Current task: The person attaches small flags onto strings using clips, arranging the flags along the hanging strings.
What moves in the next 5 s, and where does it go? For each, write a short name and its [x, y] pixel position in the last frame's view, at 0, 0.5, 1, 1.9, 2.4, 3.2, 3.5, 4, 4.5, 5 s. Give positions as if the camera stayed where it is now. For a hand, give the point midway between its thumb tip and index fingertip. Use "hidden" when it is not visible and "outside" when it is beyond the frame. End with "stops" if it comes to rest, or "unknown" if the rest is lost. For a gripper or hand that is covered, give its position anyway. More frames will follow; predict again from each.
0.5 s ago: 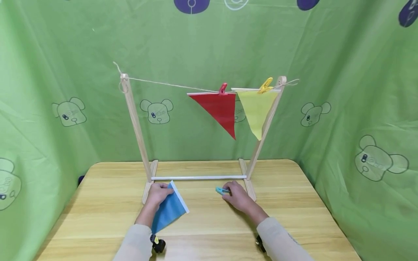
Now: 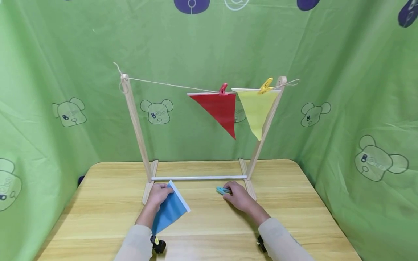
blue triangular flag: [170, 209] [172, 210] [172, 209] [172, 200] [174, 194] [175, 187] [176, 183] [177, 177] [176, 172] [175, 167]
light blue clothespin: [223, 191] [223, 189] [224, 187] [225, 181] [226, 175] [227, 171] [227, 169] [227, 164] [226, 157] [224, 151]
left hand: [182, 190] [184, 187] [184, 185] [182, 178] [182, 173] [180, 168] [180, 165] [179, 159] [179, 155] [176, 150]
right hand: [234, 191] [233, 189] [234, 187] [237, 181] [239, 175] [240, 171] [240, 169] [240, 164] [240, 157] [238, 152]

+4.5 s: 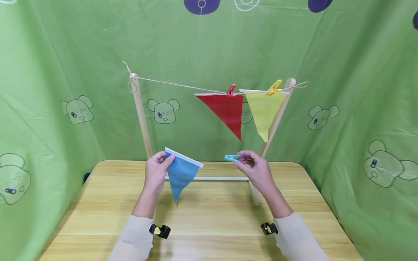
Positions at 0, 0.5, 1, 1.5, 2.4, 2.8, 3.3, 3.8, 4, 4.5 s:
blue triangular flag: [182, 172] [181, 167] [180, 160] [178, 152] [176, 144] [178, 141] [177, 138] [176, 131] [176, 129] [177, 120]
light blue clothespin: [231, 158] [230, 152] [228, 143] [226, 135] [220, 121] [215, 113] [209, 108] [205, 96] [203, 92] [198, 84]
left hand: [184, 154] [182, 149] [180, 142] [179, 133] [176, 125] [176, 121] [174, 117] [171, 110] [171, 108] [171, 100]
right hand: [246, 159] [244, 153] [243, 144] [240, 135] [235, 122] [230, 114] [225, 110] [219, 98] [217, 94] [212, 85]

